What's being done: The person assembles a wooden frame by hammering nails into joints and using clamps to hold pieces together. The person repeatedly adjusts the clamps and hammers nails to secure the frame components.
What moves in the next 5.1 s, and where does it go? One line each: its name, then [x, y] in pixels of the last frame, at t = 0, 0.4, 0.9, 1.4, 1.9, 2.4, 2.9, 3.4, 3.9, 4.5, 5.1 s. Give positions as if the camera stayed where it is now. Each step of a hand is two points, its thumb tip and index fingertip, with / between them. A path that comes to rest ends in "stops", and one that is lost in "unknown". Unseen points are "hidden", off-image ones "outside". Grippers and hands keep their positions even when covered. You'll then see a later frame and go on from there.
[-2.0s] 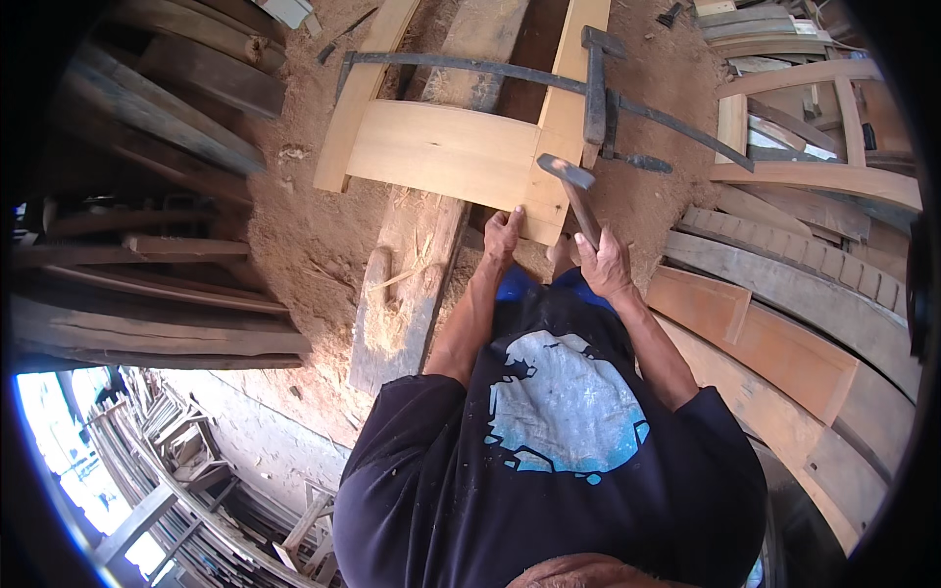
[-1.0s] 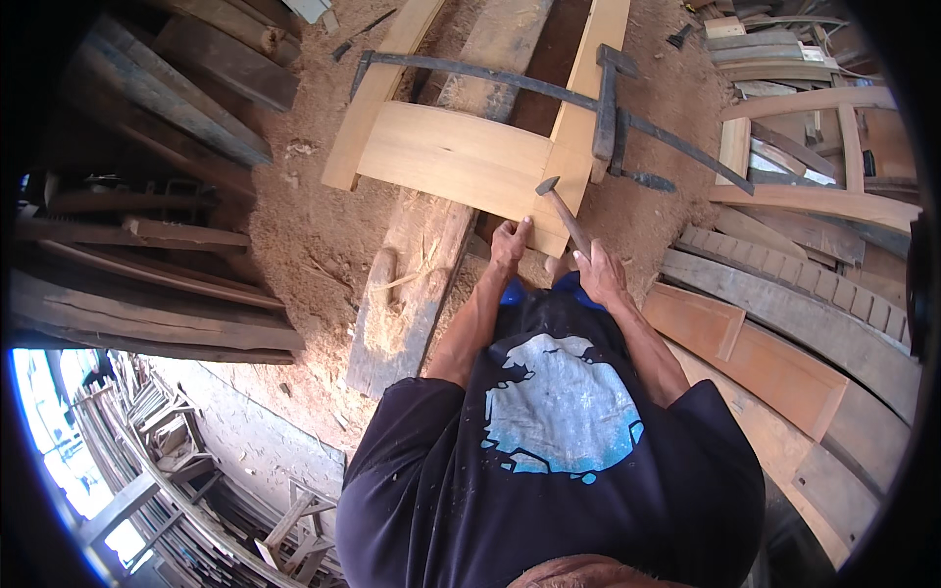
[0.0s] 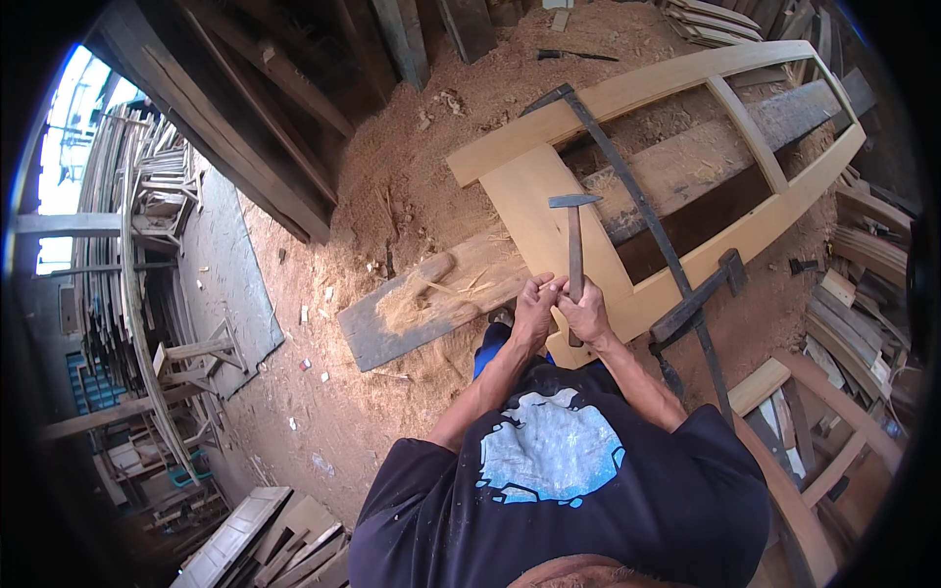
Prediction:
hammer with wooden handle: [575, 250] [506, 249] [496, 240] [559, 194] [559, 186] [557, 188] [543, 182] [524, 167] [532, 165] [526, 171] [547, 174]
left hand: [554, 282]/[555, 276] [472, 264]/[469, 262] [436, 203]/[432, 204] [490, 167]/[487, 168] [493, 168]/[491, 169] [491, 166]/[490, 166] [495, 171]/[494, 169] [499, 169]/[498, 168] [462, 185]/[460, 197] [484, 179]/[481, 182] [484, 179]/[482, 182]
right hand: [556, 295]/[561, 287] [523, 283]/[532, 256] [523, 270]/[524, 242] [555, 242]/[558, 241] [560, 232]/[564, 232] [558, 231]/[562, 233] [557, 216]/[561, 195] [542, 198]/[543, 167] [546, 197]/[554, 179] [541, 194]/[556, 186] [538, 193]/[552, 189]

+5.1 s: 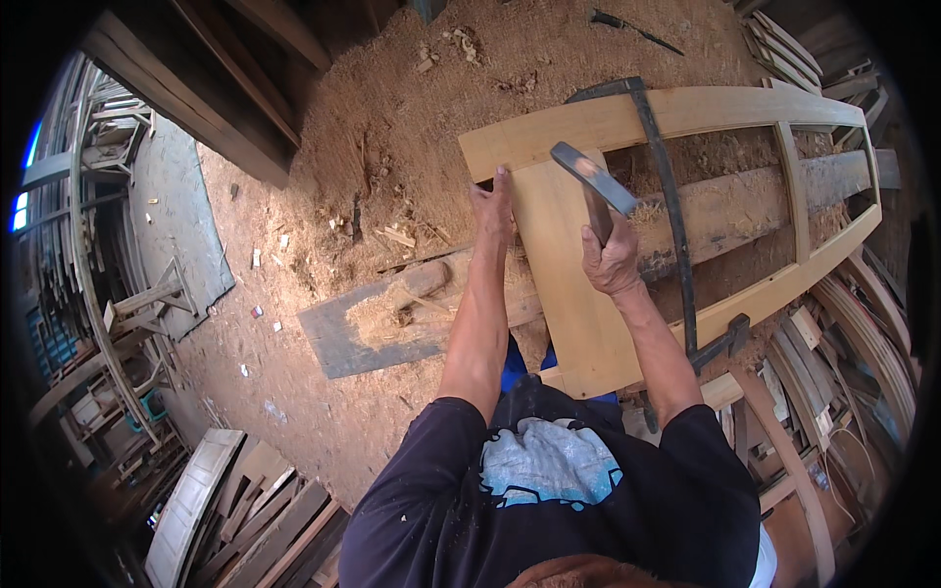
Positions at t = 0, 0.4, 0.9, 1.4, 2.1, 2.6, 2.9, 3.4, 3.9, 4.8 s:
hammer with wooden handle: [595, 198] [571, 181] [572, 188] [564, 189] [582, 272] stops
long dark metal bar clamp: [679, 235] [679, 235] [679, 235] [679, 235] [679, 235] [677, 280] [670, 272] [679, 295] [679, 282] [683, 283]
left hand: [501, 165]/[493, 164] [500, 166]/[492, 162] [502, 164]/[494, 164] [503, 166]/[495, 164] [551, 335]/[536, 322] [553, 331]/[537, 327] [545, 325]/[531, 322] [556, 325]/[538, 318] [558, 338]/[550, 323] [563, 333]/[557, 327]
right hand: [580, 223]/[595, 217] [582, 224]/[600, 218] [578, 226]/[596, 219] [579, 228]/[597, 223] [629, 336]/[644, 323] [629, 400]/[635, 391] [620, 396]/[620, 399] [631, 392]/[635, 389] stops

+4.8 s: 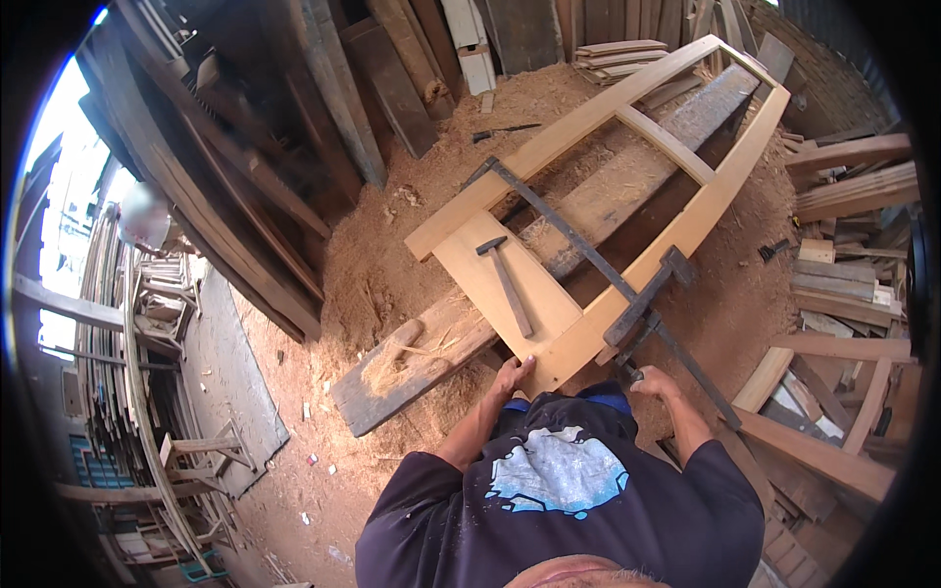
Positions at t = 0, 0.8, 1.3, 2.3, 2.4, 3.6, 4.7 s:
long dark metal bar clamp: [603, 266] [612, 284] [610, 288] stops
left hand: [533, 355]/[534, 361] [525, 361]/[527, 362] [524, 365]/[524, 367] [522, 362]/[525, 368] [523, 361]/[526, 367] [520, 361]/[519, 366] [559, 317]/[542, 305]
right hand: [632, 389]/[638, 385] [630, 388]/[637, 381] [622, 401]/[627, 403] [621, 393]/[630, 388] [621, 392]/[629, 389] [623, 390]/[629, 380] [617, 391]/[623, 383]

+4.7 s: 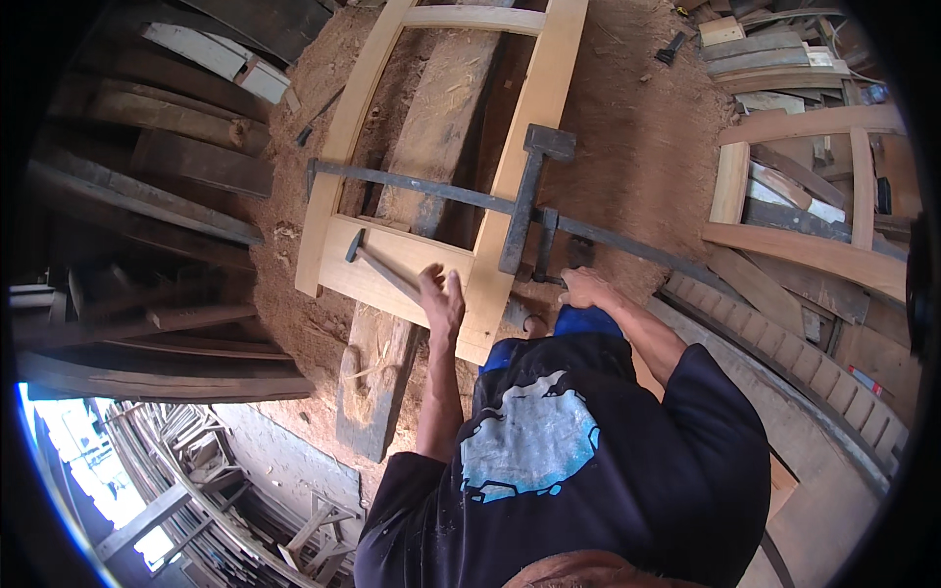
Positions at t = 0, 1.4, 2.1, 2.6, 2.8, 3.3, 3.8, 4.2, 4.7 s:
hammer with wooden handle: [387, 272] [387, 272] [390, 275] [396, 234] [406, 190] [421, 179] [423, 162] [423, 162] hidden
long dark metal bar clamp: [500, 204] [456, 199] [447, 200] [443, 185] [459, 164] [549, 125] [598, 60] outside outside
dark T-shaped mallet: [526, 191] [514, 104] [452, 70] stops
left hand: [453, 270]/[434, 265] [469, 202]/[476, 199] [410, 273]/[383, 281] [411, 238]/[401, 241] [420, 197]/[409, 199] [438, 195]/[413, 197] [631, 89]/[621, 87] [677, 53]/[690, 58] outside
right hand: [565, 297]/[569, 282] [495, 94]/[507, 86] [476, 216]/[477, 194] [452, 196]/[471, 202] [476, 181]/[496, 190] [589, 162]/[602, 175] [650, 90]/[643, 102] [649, 9]/[652, 29] outside

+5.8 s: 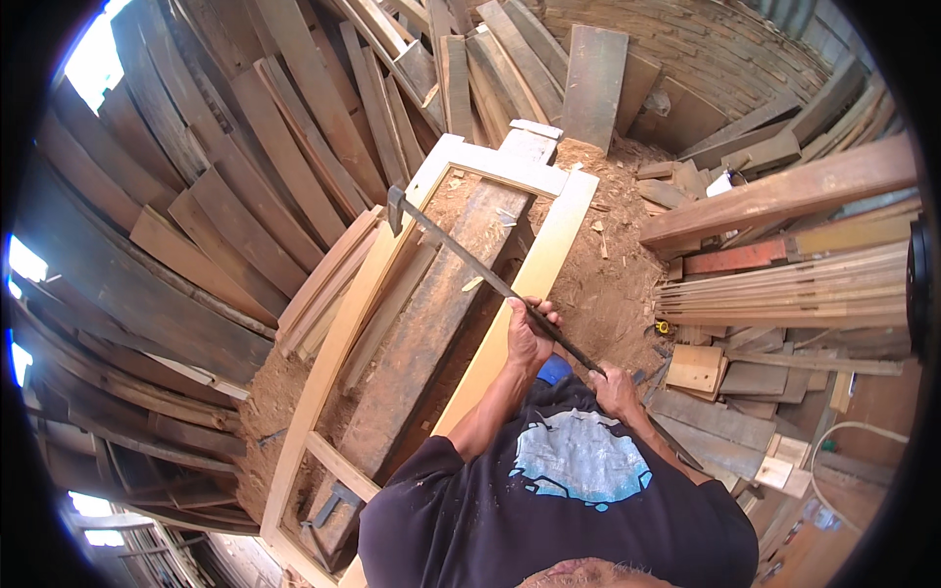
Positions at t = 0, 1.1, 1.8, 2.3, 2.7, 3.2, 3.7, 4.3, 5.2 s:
long dark metal bar clamp: [532, 313] [531, 162] [538, 143] [522, 178] [516, 187] [517, 193] [509, 201] [524, 211] [530, 213]
left hand: [507, 296]/[535, 300] [438, 236]/[446, 249] [439, 201]/[459, 208] [409, 183]/[392, 185] [414, 180]/[407, 181] [415, 178]/[409, 183] [412, 185]/[405, 189] stops
right hand: [592, 372]/[598, 376] [581, 162]/[592, 178] [576, 147]/[587, 166] [553, 180]/[566, 195] [556, 193]/[571, 208] [557, 204]/[570, 215] [561, 219]/[562, 210] [612, 292]/[600, 289] [600, 247]/[601, 260]

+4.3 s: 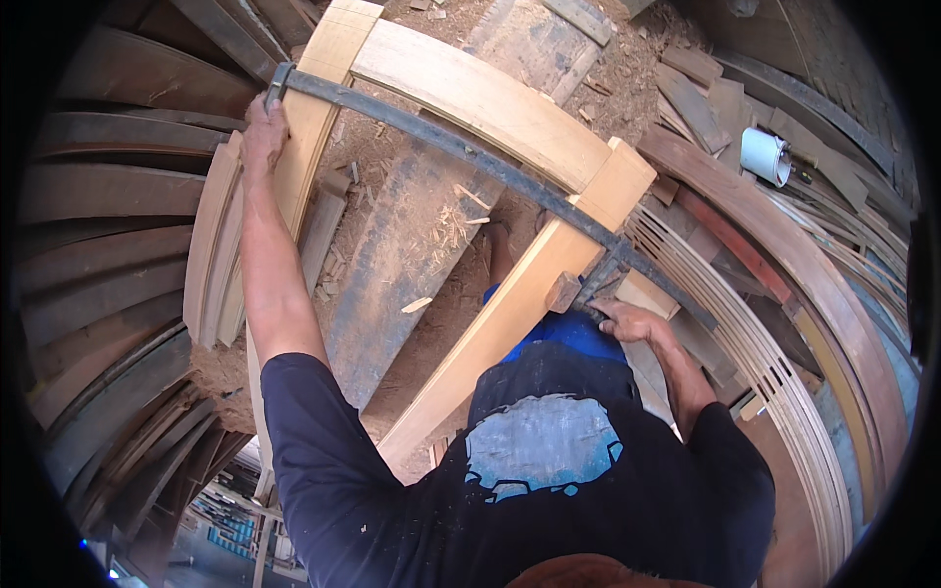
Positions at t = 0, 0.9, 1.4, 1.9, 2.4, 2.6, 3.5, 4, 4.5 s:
long dark metal bar clamp: [507, 176] [517, 178] [501, 167] [521, 172] [524, 180] [527, 180] [492, 169] [490, 168] [504, 176]
left hand: [276, 100]/[264, 95] [272, 99]/[264, 95] [263, 84]/[269, 88] [271, 86]/[266, 91] [269, 88]/[262, 95] [268, 86]/[261, 94] [490, 151]/[500, 161] [489, 151]/[500, 162] [489, 153]/[496, 173]
right hand: [605, 327]/[591, 303] [612, 264]/[605, 269] [612, 251]/[605, 257] [595, 290]/[594, 284] [599, 321]/[604, 312] [613, 300]/[617, 293] [611, 255]/[608, 235] [613, 261]/[609, 245] [613, 261]/[606, 244]

